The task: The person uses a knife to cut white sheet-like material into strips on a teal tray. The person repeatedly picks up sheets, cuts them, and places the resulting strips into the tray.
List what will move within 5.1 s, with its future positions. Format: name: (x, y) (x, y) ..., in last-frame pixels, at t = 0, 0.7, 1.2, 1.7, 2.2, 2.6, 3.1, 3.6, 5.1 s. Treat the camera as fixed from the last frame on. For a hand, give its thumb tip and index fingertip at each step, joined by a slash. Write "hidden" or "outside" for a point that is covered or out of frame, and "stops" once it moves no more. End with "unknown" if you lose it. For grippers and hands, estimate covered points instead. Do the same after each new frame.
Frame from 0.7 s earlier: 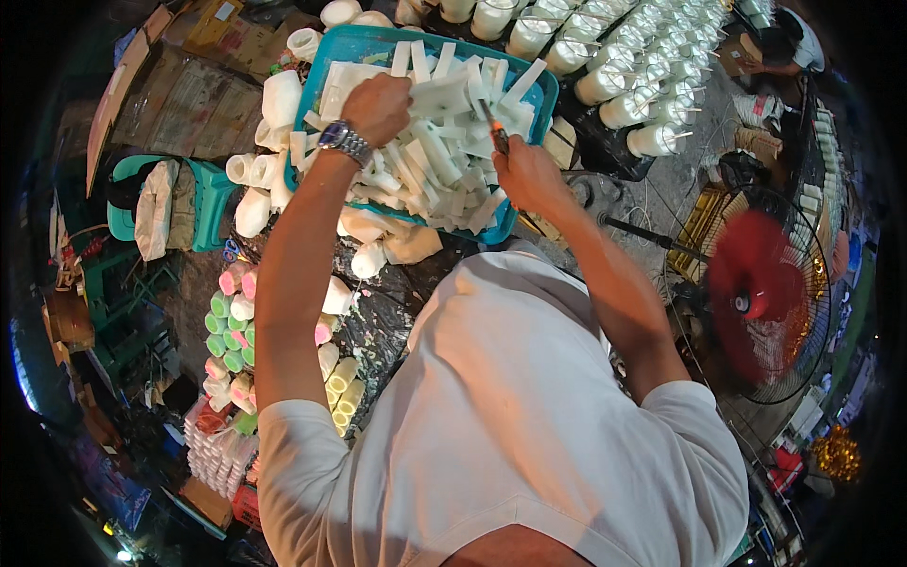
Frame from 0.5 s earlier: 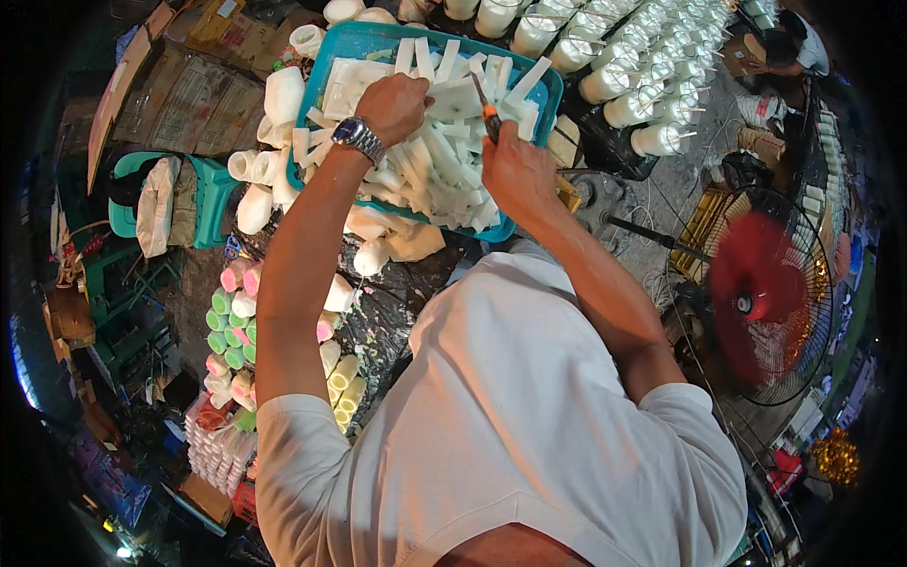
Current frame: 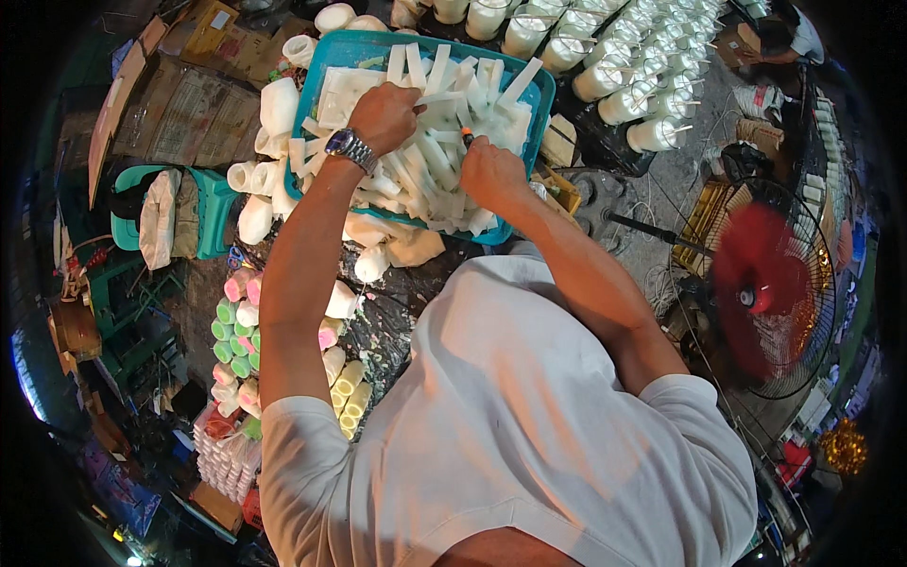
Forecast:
knife with orange and black handle: (466, 135) (486, 132) (447, 125) (450, 126) (472, 114) (446, 112) (459, 129) (447, 107) (407, 106)
white wax sheet: (441, 99) (424, 101) (420, 101) (391, 105) (421, 97) (417, 102) (410, 111) (415, 98) (392, 110)
left hand: (416, 107)/(411, 108) (399, 117)/(394, 111) (401, 114)/(396, 112) (362, 118)/(362, 106) (397, 114)/(389, 112) (408, 120)/(396, 120) (391, 114)/(379, 114) (402, 111)/(387, 119) (383, 125)/(370, 127)
right hand: (472, 160)/(480, 155) (482, 158)/(500, 155) (452, 149)/(461, 144) (462, 145)/(469, 148) (474, 149)/(493, 145) (456, 135)/(466, 139) (475, 148)/(478, 151) (452, 139)/(470, 137) (421, 136)/(435, 132)

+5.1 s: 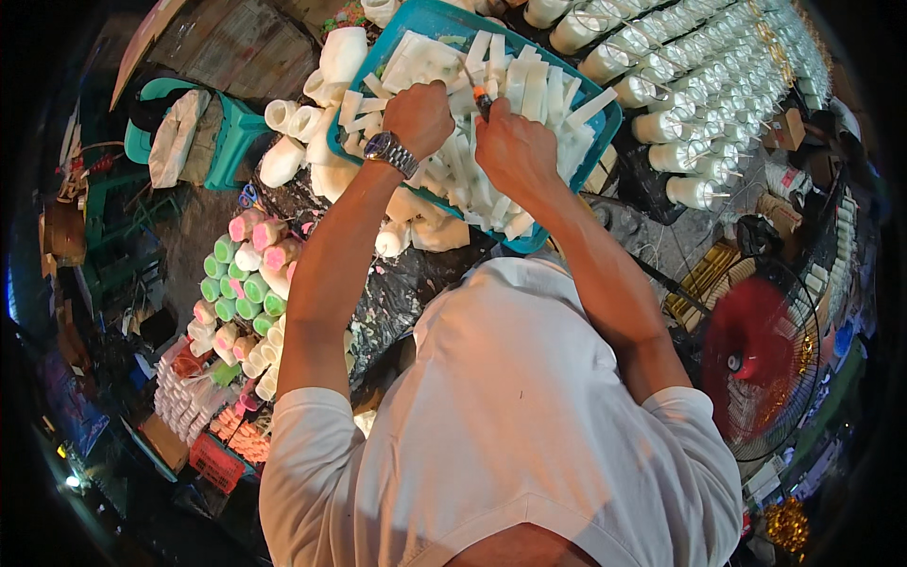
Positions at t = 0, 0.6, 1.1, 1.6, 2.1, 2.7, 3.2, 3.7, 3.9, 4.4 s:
knife with orange and black handle: (480, 95) (492, 129) (494, 118) (493, 122) (469, 95) (475, 126) (452, 107) (463, 103) (436, 104) (466, 121)
white wax sheet: (459, 94) (430, 104) (446, 102) (404, 120) (440, 99) (408, 108) (419, 109) (409, 107) (405, 107) (380, 110)
left hand: (447, 106)/(432, 103) (410, 145)/(406, 122) (414, 127)/(412, 107) (397, 125)/(401, 103) (415, 120)/(412, 114) (396, 139)/(385, 114) (407, 135)/(402, 105) (396, 135)/(388, 114) (401, 131)/(393, 109) (378, 122)/(365, 97)
right hand: (486, 128)/(500, 129) (498, 149)/(512, 157) (492, 146)/(511, 146) (508, 143)/(516, 148) (471, 130)/(489, 132) (483, 151)/(499, 152) (464, 135)/(475, 132) (476, 139)/(487, 134) (448, 134)/(465, 130) (473, 145)/(485, 148)

